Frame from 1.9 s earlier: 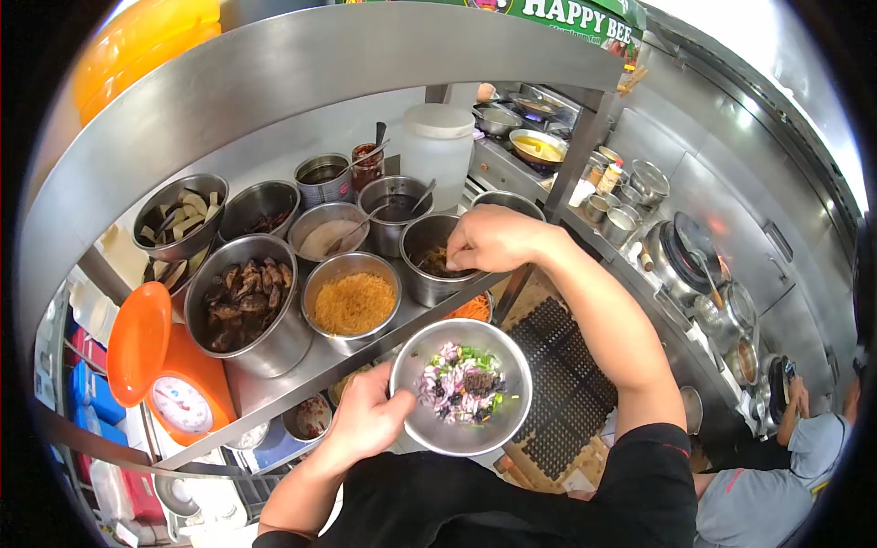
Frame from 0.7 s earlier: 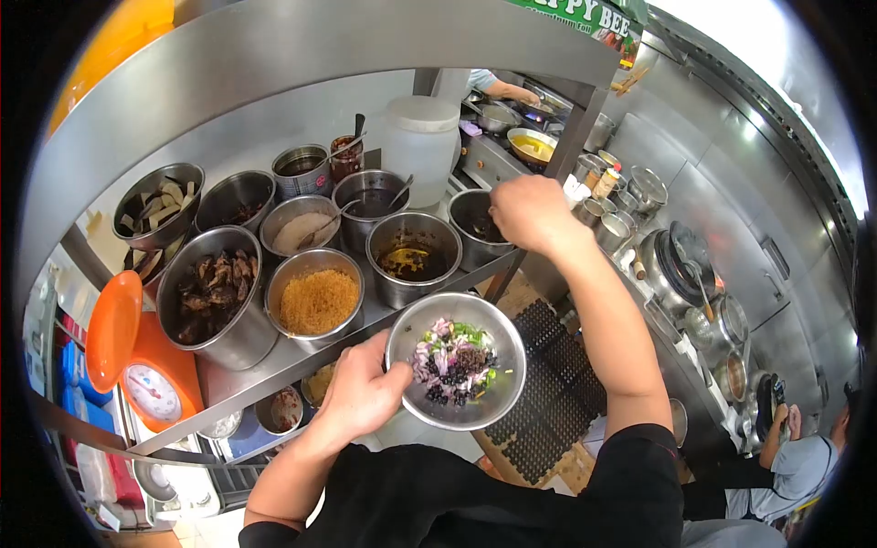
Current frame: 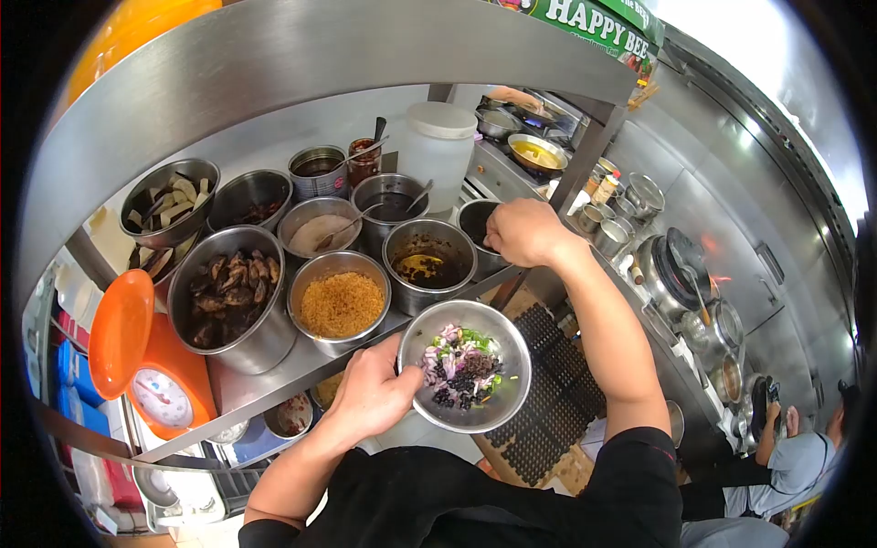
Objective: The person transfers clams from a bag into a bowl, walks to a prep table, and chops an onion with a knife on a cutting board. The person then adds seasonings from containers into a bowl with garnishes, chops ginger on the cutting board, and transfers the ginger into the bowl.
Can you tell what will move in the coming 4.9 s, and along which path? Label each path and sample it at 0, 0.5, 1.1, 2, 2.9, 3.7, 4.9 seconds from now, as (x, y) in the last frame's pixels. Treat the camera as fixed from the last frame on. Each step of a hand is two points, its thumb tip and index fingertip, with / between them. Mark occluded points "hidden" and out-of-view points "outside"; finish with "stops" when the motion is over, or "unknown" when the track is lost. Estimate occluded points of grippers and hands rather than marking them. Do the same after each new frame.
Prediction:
steel bowl of chopped onion and garnishes: (465, 366) (463, 364) (472, 356) (308, 341) (358, 257) (343, 276) (315, 478)
metal sauce spoon: (419, 196) (419, 196) (419, 196) (400, 190) (431, 169) (422, 179) (411, 203)
left hand: (411, 370)/(423, 349) (412, 368)/(424, 347) (418, 358)/(433, 339) (234, 361)/(251, 324) (297, 260)/(300, 207) (274, 296)/(269, 230) (301, 510)/(266, 477)
right hand: (494, 240)/(502, 238) (526, 223)/(534, 237) (534, 239)/(549, 243) (424, 189)/(415, 188) (464, 159)/(467, 170) (456, 170)/(452, 167) (426, 359)/(419, 360)

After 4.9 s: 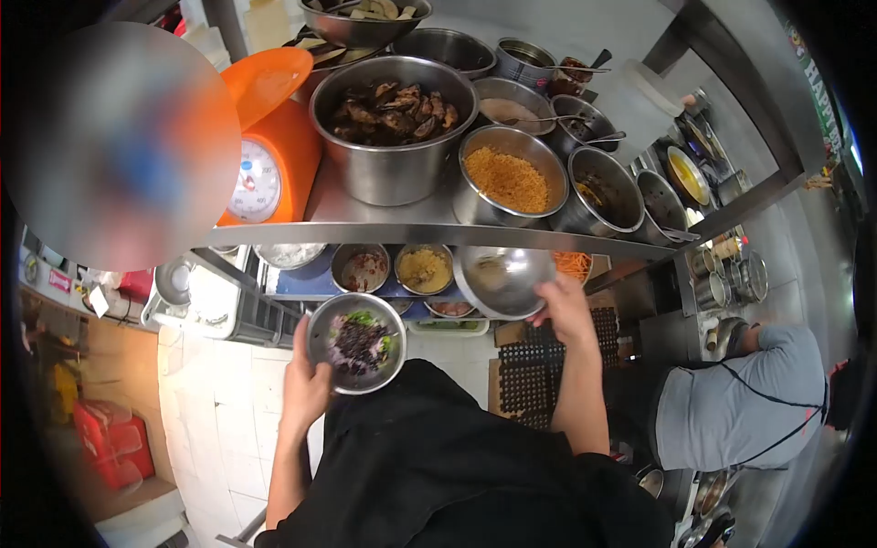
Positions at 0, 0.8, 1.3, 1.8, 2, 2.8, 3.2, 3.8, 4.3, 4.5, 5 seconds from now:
nearly empty steel bowl: (504, 278) (334, 374) (194, 414) (143, 474) (143, 503) outside hidden hidden hidden hidden hidden
handful of shredded ginger: hidden hidden (507, 261) (176, 373) (137, 398) outside outside hidden hidden hidden hidden
left hand: (320, 368)/(305, 316) (321, 398)/(288, 365) (207, 435)/(178, 417) (163, 489)/(148, 488) (165, 516)/(155, 519) outside unknown
right hand: (538, 285)/(528, 283) (473, 270)/(478, 266) (505, 261)/(513, 248) (172, 368)/(169, 366) (131, 395)/(131, 393) outside outside unknown

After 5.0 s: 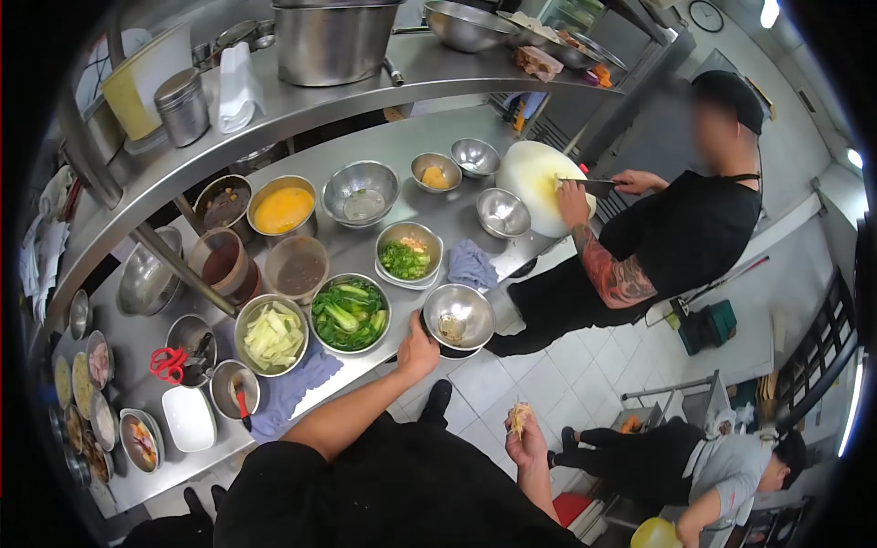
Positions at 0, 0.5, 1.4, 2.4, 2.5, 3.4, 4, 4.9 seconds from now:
steel bowl of chopped onion and garnishes: (458, 351) (478, 288) (470, 264) stops
nearly empty steel bowl: (459, 316) (479, 252) (529, 300) outside outside outside hidden hidden
handful of shredded ginger: (518, 418) (554, 354) (552, 397) outside outside outside (581, 526) (576, 195)
left hand: (433, 334)/(414, 309) (456, 278)/(436, 270) (493, 301)/(496, 303) outside outside (519, 491)/(522, 483) (544, 450)/(534, 449) (578, 300)/(569, 296)
right hand: (522, 413)/(522, 404) (555, 351)/(552, 343) (558, 393)/(556, 390) outside outside outside (586, 525)/(585, 522) (581, 199)/(576, 191)

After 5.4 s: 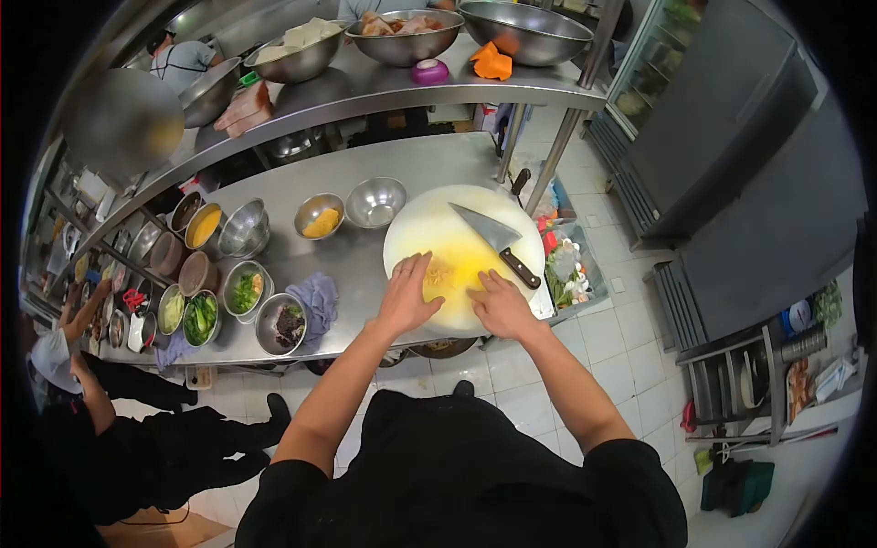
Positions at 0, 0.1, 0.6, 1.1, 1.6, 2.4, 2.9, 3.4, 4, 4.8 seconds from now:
black-handled chef's knife: (496, 241) (493, 234) (480, 246) (473, 261) (464, 268) (455, 272) (444, 277) (439, 282) (476, 262) (453, 272)
left hand: (438, 292)/(431, 263) (446, 282)/(437, 251) (443, 267)/(436, 253) (454, 274)/(452, 264) (452, 274)/(451, 270) (435, 278)/(433, 275) (432, 284)/(432, 279) (425, 290)/(425, 285) (434, 281)/(435, 266) (445, 286)/(446, 279)
right hand: (484, 297)/(474, 278) (495, 285)/(491, 265) (511, 267)/(514, 253) (497, 275)/(505, 268) (495, 281)/(498, 277) (472, 284)/(477, 278) (476, 286)/(479, 281) (470, 296)/(472, 289) (503, 277)/(505, 272) (487, 289)/(489, 284)

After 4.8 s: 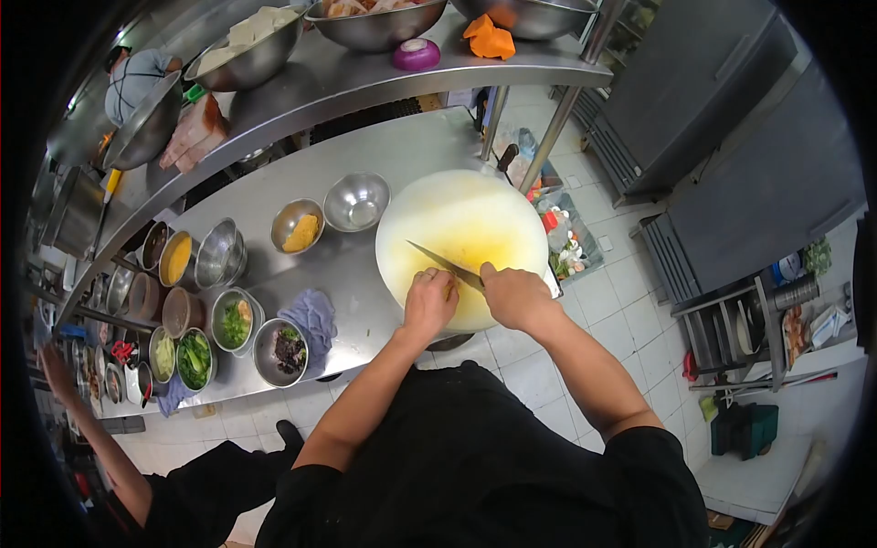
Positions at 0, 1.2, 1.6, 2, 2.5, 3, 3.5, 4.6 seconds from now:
handful of shredded ginger: (458, 277) (460, 266) (460, 275) (469, 279) (462, 283) (456, 288) hidden (326, 310)
black-handled chef's knife: (455, 270) (454, 279) (479, 243) (481, 263) (469, 264) (453, 274) (422, 298) (335, 302)
left hand: (451, 289)/(452, 282) (437, 308)/(430, 291) (449, 279)/(444, 254) (457, 291)/(458, 272) (448, 294)/(449, 275) (439, 298)/(439, 282) (484, 307)/(475, 272) (344, 294)/(320, 277)
right hand: (501, 290)/(501, 283) (498, 293)/(497, 285) (511, 272)/(519, 264) (514, 289)/(516, 280) (506, 291)/(507, 281) (492, 297)/(492, 287) (499, 304)/(501, 298) (383, 333)/(368, 300)

